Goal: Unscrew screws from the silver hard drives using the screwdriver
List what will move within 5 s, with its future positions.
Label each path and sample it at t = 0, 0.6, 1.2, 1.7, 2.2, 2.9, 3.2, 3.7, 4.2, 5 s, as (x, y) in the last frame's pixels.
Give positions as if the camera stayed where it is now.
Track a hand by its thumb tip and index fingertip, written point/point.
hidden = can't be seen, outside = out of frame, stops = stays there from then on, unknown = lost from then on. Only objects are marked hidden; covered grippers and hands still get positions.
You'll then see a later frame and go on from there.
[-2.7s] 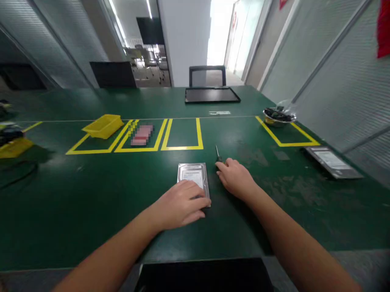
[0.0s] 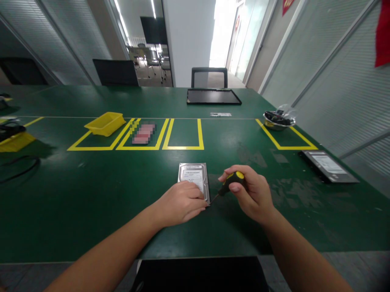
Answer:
black and yellow screwdriver: (229, 183) (227, 192) (222, 202) (216, 199) (217, 199) (219, 198) (220, 192) (219, 197) (220, 205) hidden
right hand: (228, 185)/(227, 173) (229, 197)/(220, 178) (229, 207)/(216, 197) (228, 201)/(220, 203) (213, 202)/(218, 207) (227, 200)/(220, 206) (230, 198)/(209, 197) (236, 196)/(211, 194) (231, 203)/(208, 207) (222, 204)/(217, 205)

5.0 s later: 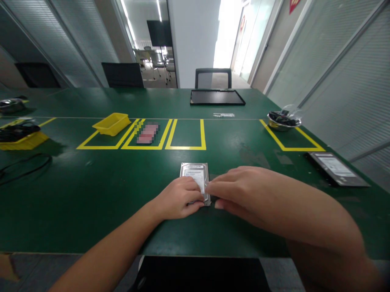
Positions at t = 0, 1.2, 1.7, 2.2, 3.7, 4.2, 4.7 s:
black and yellow screwdriver: hidden (214, 186) (214, 195) (215, 193) (216, 191) (218, 186) (217, 189)
right hand: (218, 202)/(214, 203) (221, 188)/(221, 189) (221, 192)/(222, 200) (227, 189)/(211, 197) (217, 178)/(234, 185) (215, 173)/(239, 183) (216, 177)/(233, 187)

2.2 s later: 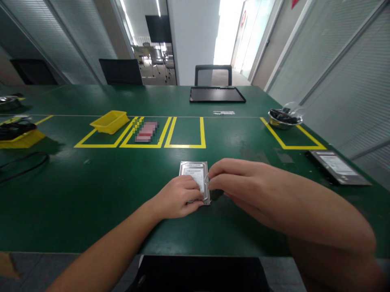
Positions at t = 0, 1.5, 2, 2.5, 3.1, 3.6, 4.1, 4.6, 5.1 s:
black and yellow screwdriver: (216, 194) (216, 191) (218, 185) (217, 189) (214, 187) (216, 186) (217, 183) (216, 181) (216, 180)
right hand: (228, 190)/(211, 197) (217, 177)/(235, 185) (216, 172)/(240, 183) (217, 176)/(235, 187) (226, 182)/(210, 189) (229, 178)/(211, 184) (222, 178)/(232, 180) (220, 178)/(228, 177) (218, 182)/(225, 181)

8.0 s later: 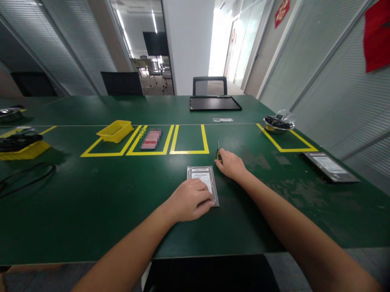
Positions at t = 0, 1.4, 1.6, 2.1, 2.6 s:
silver hard drive: (202, 186) (205, 192) (206, 193) (206, 194) (242, 189)
left hand: (213, 203)/(211, 202) (195, 186)/(191, 169) (199, 189)/(192, 171) (196, 175)/(193, 178) (196, 175)/(194, 178)
right hand: (217, 160)/(220, 156) (192, 219)/(197, 177) (199, 217)/(205, 179) (207, 219)/(208, 175) (245, 211)/(249, 171)

